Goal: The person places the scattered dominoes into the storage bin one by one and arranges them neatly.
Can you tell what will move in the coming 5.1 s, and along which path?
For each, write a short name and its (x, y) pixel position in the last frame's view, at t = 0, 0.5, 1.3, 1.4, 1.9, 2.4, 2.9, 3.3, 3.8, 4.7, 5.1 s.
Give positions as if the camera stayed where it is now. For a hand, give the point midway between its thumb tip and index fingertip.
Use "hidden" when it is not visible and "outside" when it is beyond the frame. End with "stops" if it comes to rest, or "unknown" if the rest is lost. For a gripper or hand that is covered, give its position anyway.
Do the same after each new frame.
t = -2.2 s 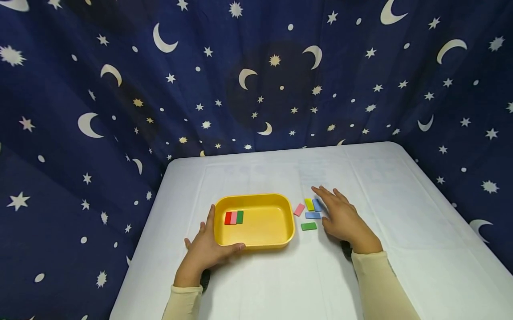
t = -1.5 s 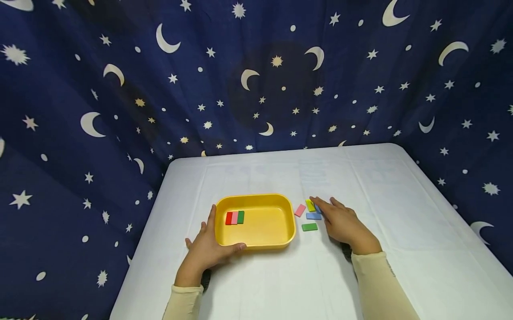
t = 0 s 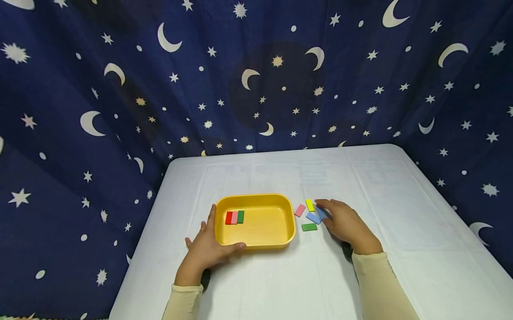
blue domino: (321, 212) (321, 210) (286, 194) (278, 194) (257, 191) (241, 194) (236, 204) (241, 213) stops
right hand: (329, 211) (326, 207) (290, 193) (282, 192) (260, 191) (246, 194) (240, 203) (244, 211) stops

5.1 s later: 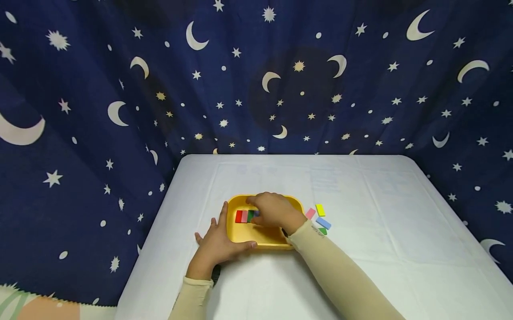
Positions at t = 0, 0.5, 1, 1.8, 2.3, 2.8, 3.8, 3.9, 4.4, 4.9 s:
right hand: (258, 212) (288, 199) (328, 211) (335, 220) (334, 221) (336, 222) (335, 220) (335, 220) (335, 218) (332, 215)

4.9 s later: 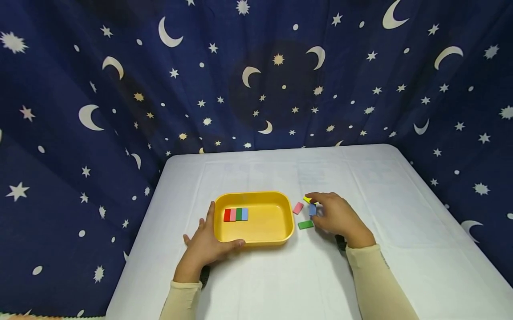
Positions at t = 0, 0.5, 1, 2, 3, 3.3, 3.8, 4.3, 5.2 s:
blue domino: (313, 210) (287, 196) (255, 191) (244, 208) (250, 214) stops
right hand: (318, 208) (292, 195) (262, 190) (250, 209) (258, 211) (256, 212) (255, 212) (256, 212) (268, 201)

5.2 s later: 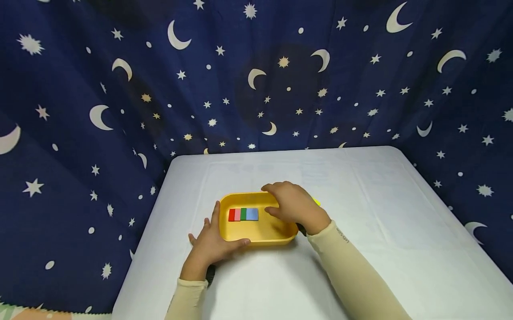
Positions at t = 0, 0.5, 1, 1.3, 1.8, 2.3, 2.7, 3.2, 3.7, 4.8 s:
pink domino: (302, 208) (302, 208) (302, 208) (302, 208) (302, 208) (302, 208) (306, 216) (312, 218) stops
right hand: (273, 201) (306, 196) (314, 205) (313, 207) (307, 219) (307, 225) (312, 225) (317, 221) (319, 220) (319, 215)

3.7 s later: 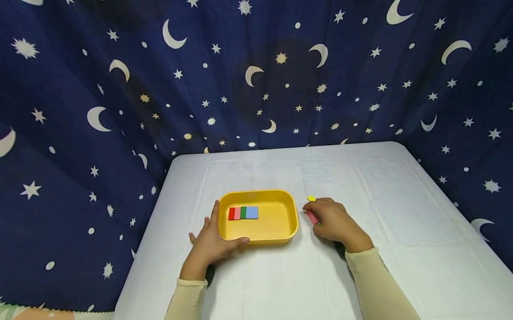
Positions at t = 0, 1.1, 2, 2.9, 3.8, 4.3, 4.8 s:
pink domino: (312, 217) (312, 216) (305, 202) (259, 186) (253, 211) (258, 212) (258, 212)
right hand: (319, 219) (319, 213) (311, 198) (267, 186) (260, 208) (265, 209) (266, 208)

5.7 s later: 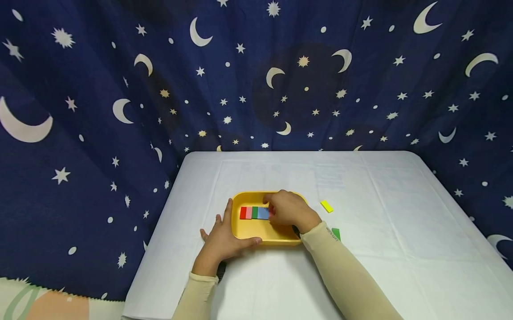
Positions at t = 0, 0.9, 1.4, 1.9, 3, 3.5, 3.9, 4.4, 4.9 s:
green domino: (336, 234) (336, 234) (336, 234) (336, 234) (337, 233) (337, 234) (337, 233) (338, 233) (335, 223)
right hand: (276, 211) (296, 211) (323, 217) (349, 213) (345, 230) (345, 232) (345, 232) (345, 232) (342, 220)

